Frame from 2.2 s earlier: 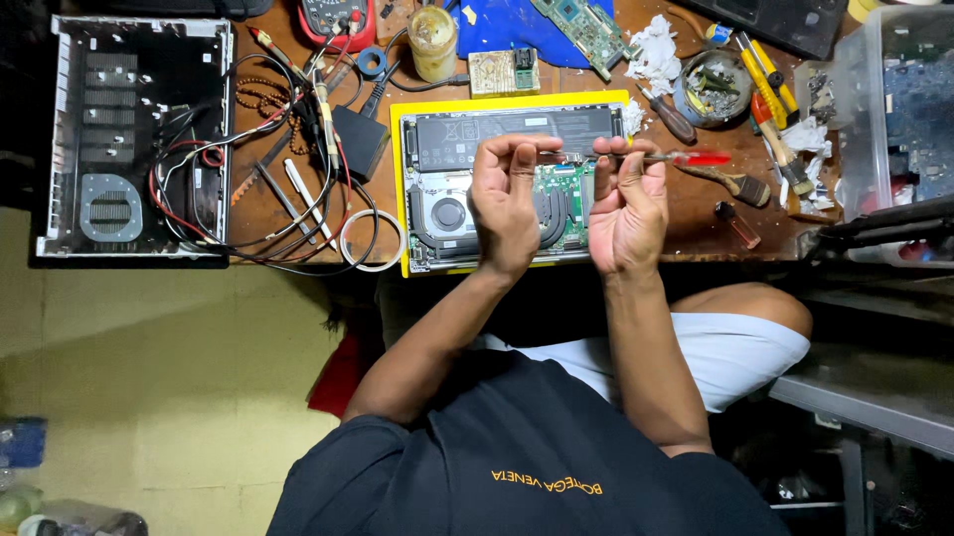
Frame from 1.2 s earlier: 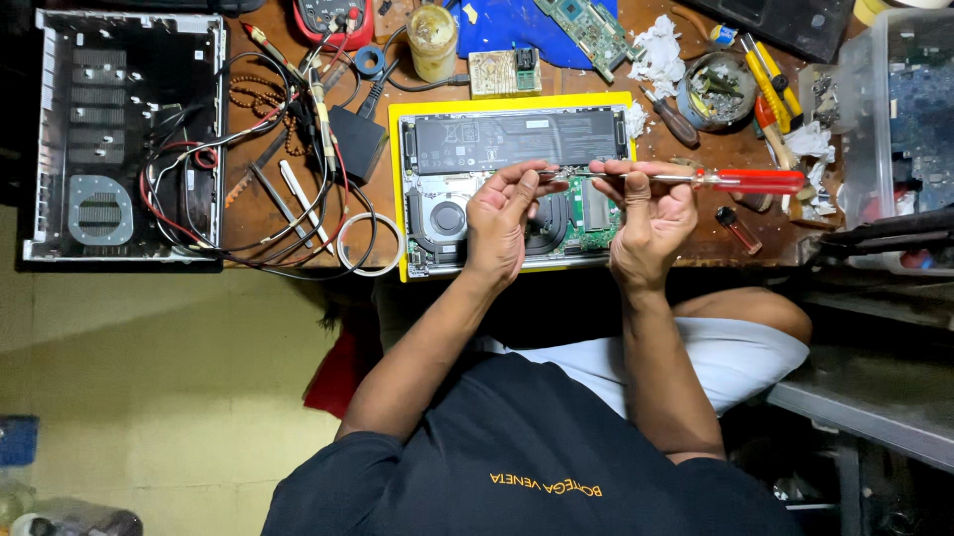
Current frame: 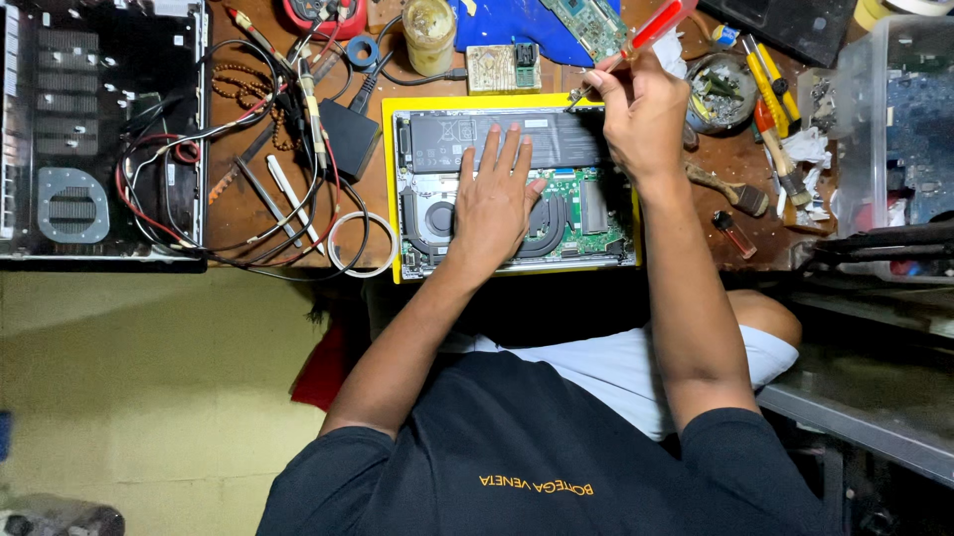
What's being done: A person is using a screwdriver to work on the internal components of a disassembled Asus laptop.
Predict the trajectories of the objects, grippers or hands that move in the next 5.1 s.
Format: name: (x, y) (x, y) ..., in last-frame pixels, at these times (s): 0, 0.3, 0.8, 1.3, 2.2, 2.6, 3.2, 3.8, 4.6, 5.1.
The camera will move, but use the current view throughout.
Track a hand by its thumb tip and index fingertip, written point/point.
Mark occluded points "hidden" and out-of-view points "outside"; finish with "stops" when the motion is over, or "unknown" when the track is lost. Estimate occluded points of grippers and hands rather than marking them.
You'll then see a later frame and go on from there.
red-handled screwdriver: (629, 51) (628, 49) (629, 50) (633, 47) (614, 45) (607, 53) (706, 99) (633, 162) (571, 160) (462, 151)
left hand: (544, 180)/(529, 140) (543, 180)/(529, 140) (543, 181)/(529, 140) (542, 179)/(528, 139) (558, 187)/(536, 141) (577, 193)/(544, 140) (490, 181)/(490, 153) (70, 125)/(72, 99) (155, 91)/(119, 76) (67, 35)/(59, 19)
right hand: (599, 66)/(602, 68) (587, 66)/(611, 66) (591, 65)/(593, 74) (598, 72)/(586, 76) (584, 40)/outside (605, 29)/(648, 15) (683, 104)/(818, 97) (632, 159)/(659, 140) (576, 149)/(606, 134) (444, 160)/(479, 125)

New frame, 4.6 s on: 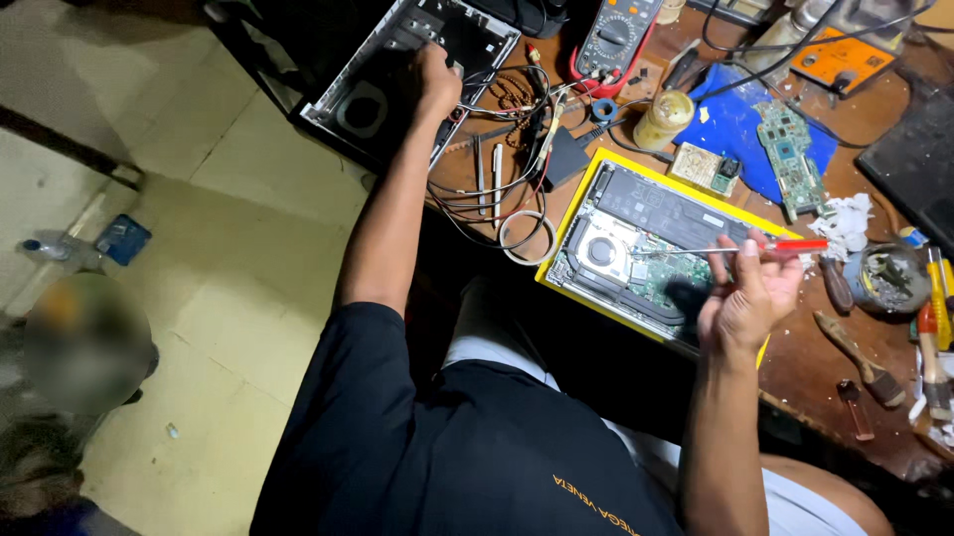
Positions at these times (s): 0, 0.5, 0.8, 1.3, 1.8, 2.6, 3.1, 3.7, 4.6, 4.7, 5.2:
red-handled screwdriver: (741, 249) (668, 193) (670, 185) (672, 224) (670, 237) (718, 254) (726, 262) stops
small rectangular metal shield plate: hidden (481, 14) (560, 110) (604, 221) (610, 235) (606, 225) (616, 224) stops
left hand: (451, 69)/(437, 51) (464, 11)/(465, 1) (546, 98)/(553, 96) (604, 202)/(626, 211) (614, 247)/(614, 217) (599, 231)/(603, 215) (606, 222)/(611, 212) (600, 208)/(614, 213) (603, 205)/(610, 206) (593, 200)/(603, 200) (592, 206)/(599, 209)
right hand: (753, 239)/(781, 242) (656, 190)/(689, 182) (658, 189)/(663, 178) (663, 213)/(656, 211) (644, 232)/(647, 229) (713, 244)/(696, 245) (719, 251)/(703, 249) stops

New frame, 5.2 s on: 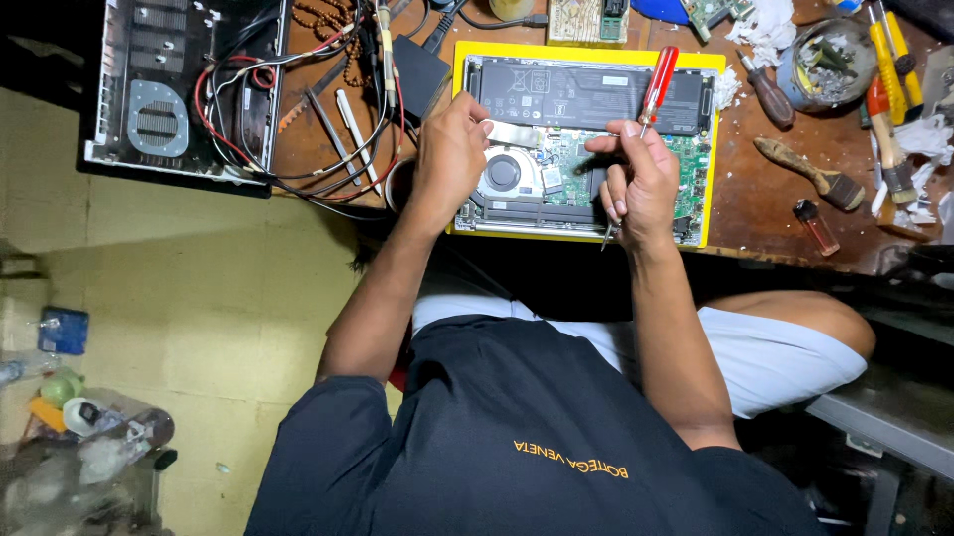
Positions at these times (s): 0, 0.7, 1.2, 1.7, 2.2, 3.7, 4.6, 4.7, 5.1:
red-handled screwdriver: (641, 140) (641, 139) (639, 135) (637, 134) (639, 134) (657, 134) stops
left hand: (477, 123)/(486, 125) (484, 129)/(483, 120) (483, 128)/(484, 122) (478, 129)/(482, 126) (537, 177)/(514, 143) (568, 156)/(573, 135) (568, 153)/(559, 144) (570, 153)/(559, 143) (561, 149)/(563, 148)
right hand: (630, 127)/(610, 133) (630, 127)/(610, 132) (623, 127)/(609, 132) (620, 129)/(608, 129) (623, 130)/(609, 130) (632, 132)/(636, 126) stops

